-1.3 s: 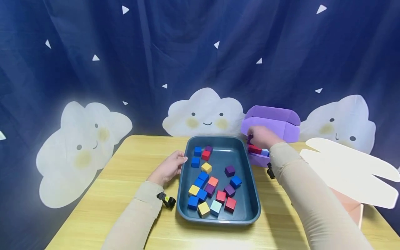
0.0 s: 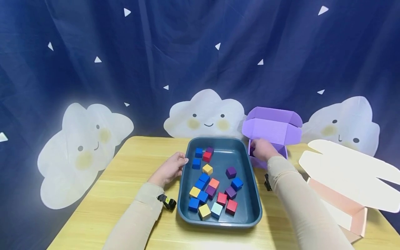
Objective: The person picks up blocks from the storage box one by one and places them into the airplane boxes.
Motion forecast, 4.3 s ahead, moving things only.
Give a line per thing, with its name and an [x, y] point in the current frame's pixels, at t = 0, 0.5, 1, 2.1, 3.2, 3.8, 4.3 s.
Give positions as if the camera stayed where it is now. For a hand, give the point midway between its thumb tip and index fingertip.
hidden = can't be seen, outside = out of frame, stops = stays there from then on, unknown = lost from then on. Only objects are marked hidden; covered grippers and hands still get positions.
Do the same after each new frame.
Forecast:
right hand: [253, 151] [252, 152] [253, 150] [217, 146] [203, 172] [202, 174] [205, 175]

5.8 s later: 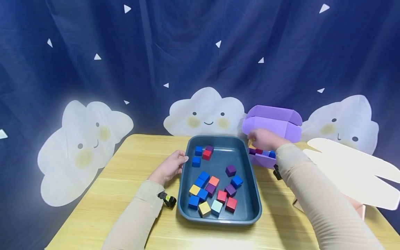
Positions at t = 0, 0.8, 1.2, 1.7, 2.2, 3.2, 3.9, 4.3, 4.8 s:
yellow block: [251, 141] [259, 148] [258, 150] [258, 151] [258, 151] hidden [259, 151] stops
right hand: [250, 141] [258, 150] [256, 151] [257, 150] [257, 150] [220, 144] [203, 158] [205, 160] [206, 161]

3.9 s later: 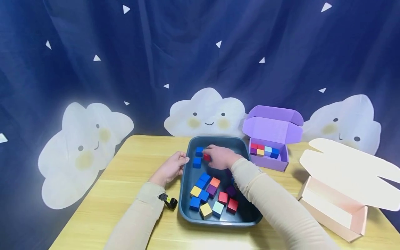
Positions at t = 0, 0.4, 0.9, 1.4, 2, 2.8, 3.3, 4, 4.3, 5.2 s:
red block: [207, 158] [207, 159] [209, 160] [210, 165] [223, 157] [270, 148] [267, 151] stops
right hand: [204, 159] [206, 161] [207, 162] [209, 166] [220, 156] [271, 148] [266, 150] [266, 151] [264, 149] [212, 173]

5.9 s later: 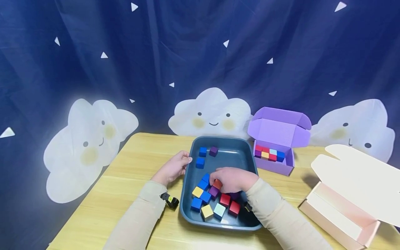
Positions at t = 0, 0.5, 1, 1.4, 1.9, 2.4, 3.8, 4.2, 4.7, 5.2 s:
orange block: [217, 184] [217, 181] [232, 158] [261, 139] [260, 151] [257, 155] stops
right hand: [217, 189] [216, 184] [230, 159] [257, 139] [258, 151] [256, 153] stops

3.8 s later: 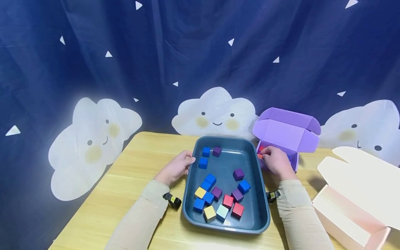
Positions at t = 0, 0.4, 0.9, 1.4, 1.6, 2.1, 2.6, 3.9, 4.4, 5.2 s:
blue block: [203, 162] [203, 162] [203, 162] [203, 162] [203, 162] [203, 162] [204, 163] [242, 148] [269, 153] [268, 158]
right hand: [262, 156] [262, 157] [262, 155] [263, 155] [260, 149] [224, 148] [203, 163] [239, 146] [269, 154] [269, 160]

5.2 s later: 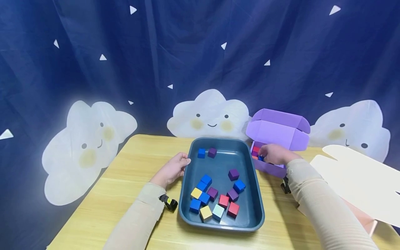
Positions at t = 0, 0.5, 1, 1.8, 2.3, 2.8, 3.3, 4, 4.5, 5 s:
blue block: [206, 180] [206, 180] [206, 180] [206, 181] [206, 184] [211, 181] [235, 161] [268, 157] [268, 160] [268, 160]
right hand: [262, 159] [260, 157] [237, 150] [203, 183] [203, 186] [210, 182] [233, 162] [267, 160] stops

